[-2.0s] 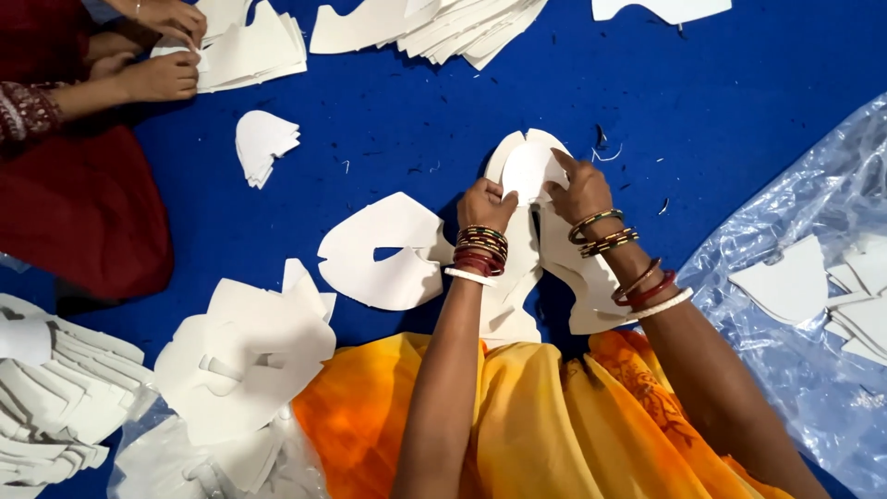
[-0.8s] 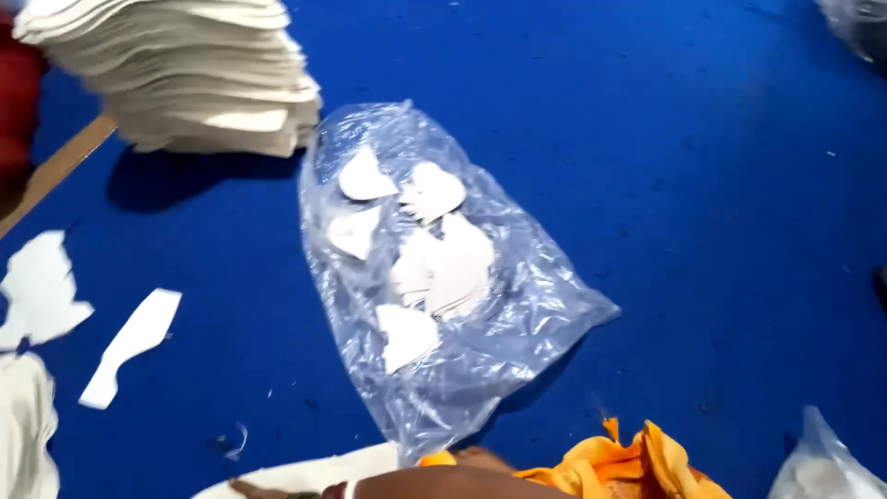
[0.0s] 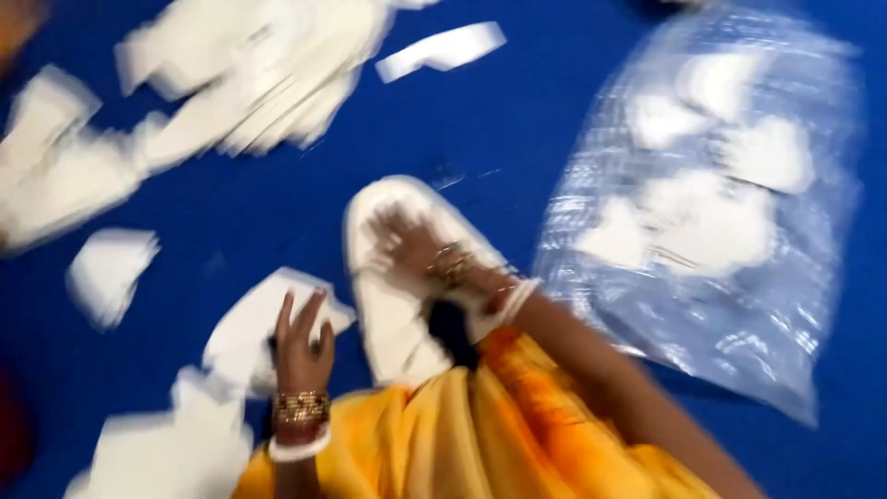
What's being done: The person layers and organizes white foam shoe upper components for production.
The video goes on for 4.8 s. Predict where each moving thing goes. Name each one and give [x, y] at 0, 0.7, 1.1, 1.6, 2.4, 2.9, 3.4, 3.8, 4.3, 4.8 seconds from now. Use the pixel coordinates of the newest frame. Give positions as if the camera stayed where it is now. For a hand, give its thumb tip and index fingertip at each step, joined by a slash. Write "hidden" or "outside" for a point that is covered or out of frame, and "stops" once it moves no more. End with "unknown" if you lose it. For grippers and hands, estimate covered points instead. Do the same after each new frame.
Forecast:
white foam shoe upper: [266, 326] [235, 314] [296, 378] [326, 263] [366, 283] [344, 306] stops
left hand: [325, 323]/[322, 294] [276, 419]/[252, 399] [258, 398]/[276, 356] [307, 274]/[278, 250] [379, 287]/[356, 249] [410, 285]/[378, 241] [425, 306]/[380, 242] [427, 309]/[378, 240] [434, 311]/[380, 240] [443, 303]/[376, 235]
right hand: [445, 220]/[436, 188] [343, 361]/[324, 328] [341, 348]/[317, 282] [399, 245]/[374, 202] [424, 268]/[404, 238] [458, 320]/[432, 282] [409, 275]/[391, 251] [444, 304]/[429, 275] [482, 310]/[462, 292] [468, 272]/[464, 265]

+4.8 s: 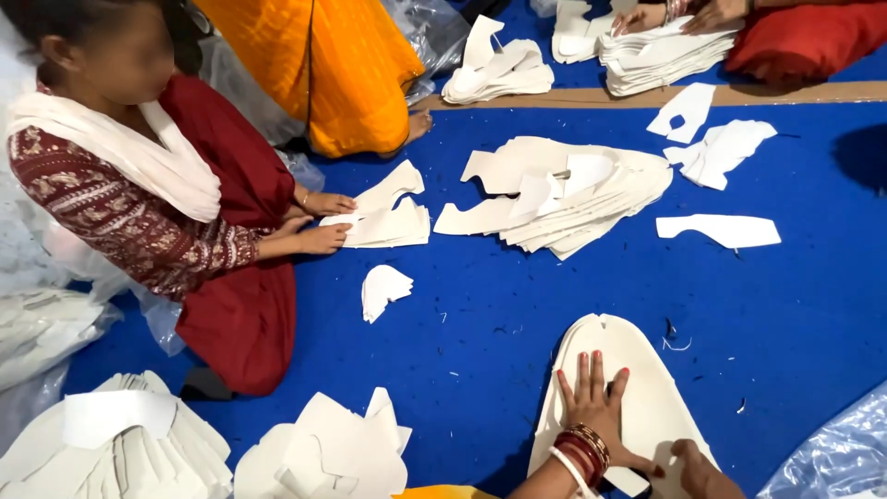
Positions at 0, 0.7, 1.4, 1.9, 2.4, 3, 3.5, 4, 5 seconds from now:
left hand: [657, 474]/[622, 364] [613, 474]/[601, 405] [586, 488]/[569, 459] [603, 489]/[585, 448] [582, 496]/[585, 472] outside/[549, 451] outside/[580, 435] [624, 425]/[611, 375] [607, 407]/[602, 374]
right hand: [676, 463]/[673, 453] [601, 401]/[603, 360] [598, 404]/[601, 361] [595, 403]/[599, 362] [594, 404]/[596, 362] [590, 413]/[593, 369] [584, 396]/[589, 355] [587, 409]/[591, 357] [670, 394]/[665, 367]

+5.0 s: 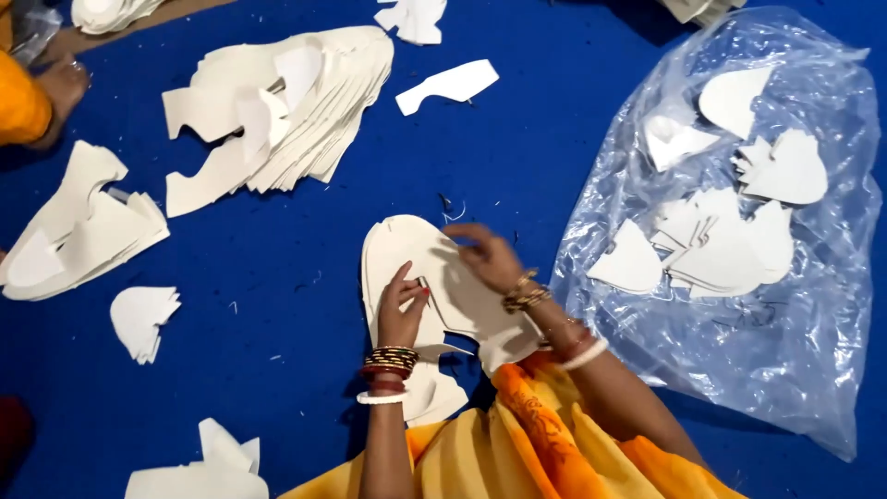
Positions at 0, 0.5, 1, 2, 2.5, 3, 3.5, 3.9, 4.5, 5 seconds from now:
small white toe cap piece: [628, 261] [621, 247] [662, 231] [376, 262] [388, 260] [387, 261] [384, 262] [380, 262] [367, 272] [367, 272]
left hand: [424, 293]/[409, 266] [450, 300]/[421, 258] [446, 299]/[420, 260] [386, 284]/[391, 282] [396, 283]/[390, 280] [400, 284]/[374, 275] [401, 283]/[374, 276] [401, 283]/[373, 276] [399, 282]/[373, 276] [432, 327]/[400, 306]
right hand: [463, 255]/[451, 233] [616, 284]/[609, 259] [678, 225]/[684, 220] [398, 269]/[379, 229] [413, 256]/[417, 238] [414, 254]/[413, 235] [414, 256]/[414, 235] [413, 256]/[410, 231] [396, 278]/[379, 242] [376, 294]/[367, 249]

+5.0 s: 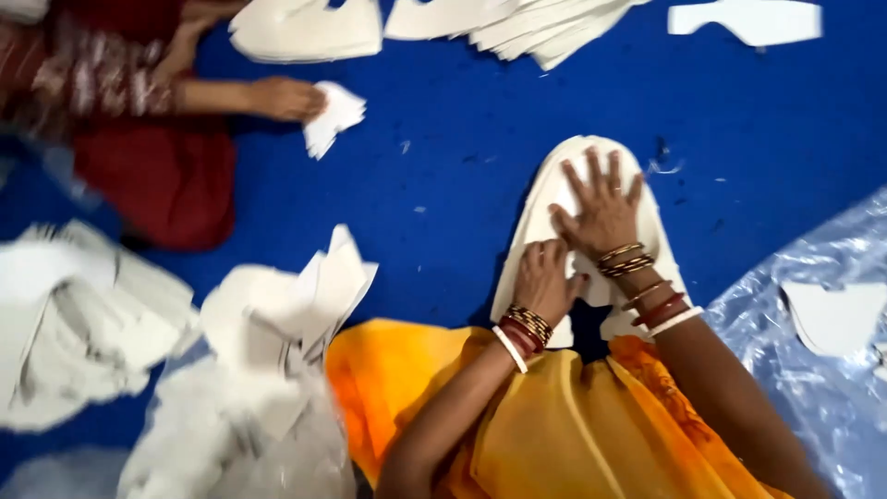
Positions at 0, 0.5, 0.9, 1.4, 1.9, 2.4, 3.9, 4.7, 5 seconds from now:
white foam shoe upper: [284, 308] [280, 310] [291, 283] [445, 272] [581, 305] [628, 176] [609, 215] [606, 224] [594, 225]
left hand: [580, 273]/[561, 237] [378, 281]/[324, 252] [329, 271]/[293, 258] [399, 265]/[404, 242] [557, 313]/[556, 258] [539, 154]/[553, 134] [571, 250]/[549, 199] [540, 280]/[522, 292] [518, 234]/[502, 206]
right hand: [550, 213]/[565, 166] [558, 201]/[579, 144] [557, 223]/[557, 188] [453, 387]/[446, 281] [596, 314]/[575, 267] [663, 186]/[650, 162] [643, 235]/[643, 226] [639, 240]/[640, 220] [626, 247]/[629, 222]

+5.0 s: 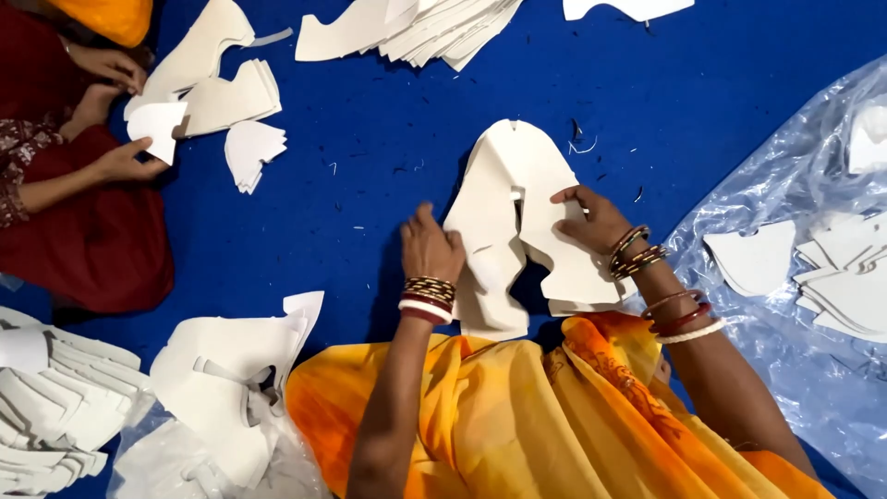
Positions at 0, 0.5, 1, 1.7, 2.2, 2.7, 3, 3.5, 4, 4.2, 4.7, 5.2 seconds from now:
small white toe cap piece: [753, 256] [753, 256] [753, 256] [753, 256] [753, 256] [753, 256] [753, 256] [753, 256] [753, 256] [753, 256] [741, 234] [725, 238]
left hand: [452, 232]/[432, 208] [528, 204]/[526, 167] [548, 212]/[521, 161] [476, 254]/[458, 230] [490, 268]/[456, 212] [520, 187]/[506, 149] [526, 187]/[511, 150] [524, 186]/[507, 149] [523, 184]/[506, 146] [521, 180]/[506, 144] [519, 182]/[510, 158] [668, 265]/[671, 209]
right hand: [557, 225]/[556, 200] [564, 248]/[570, 213] [543, 214]/[546, 189] [503, 212]/[495, 175] [489, 221]/[493, 171] [507, 239]/[510, 192] [523, 237]/[533, 191] [520, 255]/[535, 204] [527, 260]/[544, 214] [542, 247]/[556, 209] [695, 249]/[707, 220] [731, 238]/[738, 217]

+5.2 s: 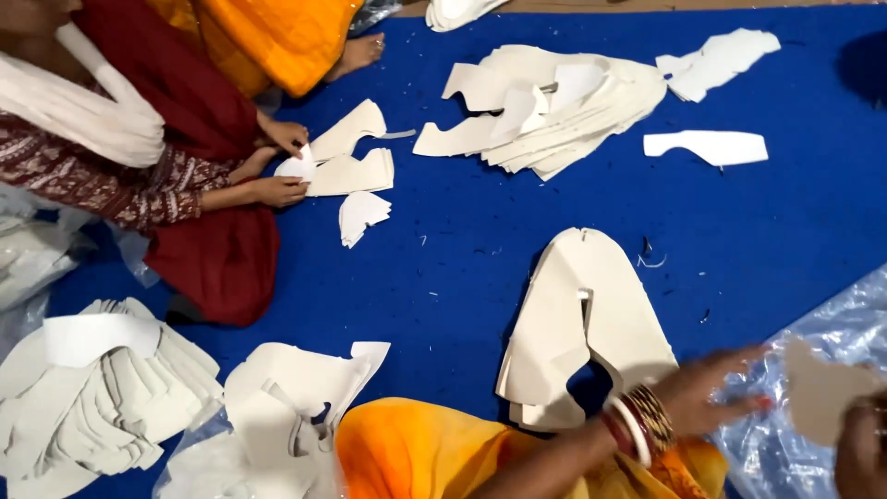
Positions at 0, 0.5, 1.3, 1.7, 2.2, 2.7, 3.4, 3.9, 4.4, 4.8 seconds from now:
small white toe cap piece: [825, 388] [763, 362] [598, 286] [603, 287] [593, 292] [589, 271] [592, 269] [592, 271] stops
small white toe cap piece: hidden [773, 353] [846, 321] [768, 348] [762, 352] stops
left hand: [758, 403]/[762, 347] [740, 395]/[745, 349] [559, 277]/[569, 266] [557, 280]/[564, 267] [551, 291]/[562, 277] [560, 287]/[561, 277] [563, 284]/[560, 272] [566, 284]/[560, 272] [566, 287]/[557, 268] [564, 291]/[566, 273]
right hand: [833, 393]/[840, 373] [771, 378]/[781, 350] [840, 354]/[845, 339] [721, 359]/[713, 360] [615, 307]/[615, 281] [612, 291]/[619, 283] [612, 288]/[622, 283] [611, 291]/[623, 282] [608, 291]/[620, 283] [603, 291]/[618, 282]

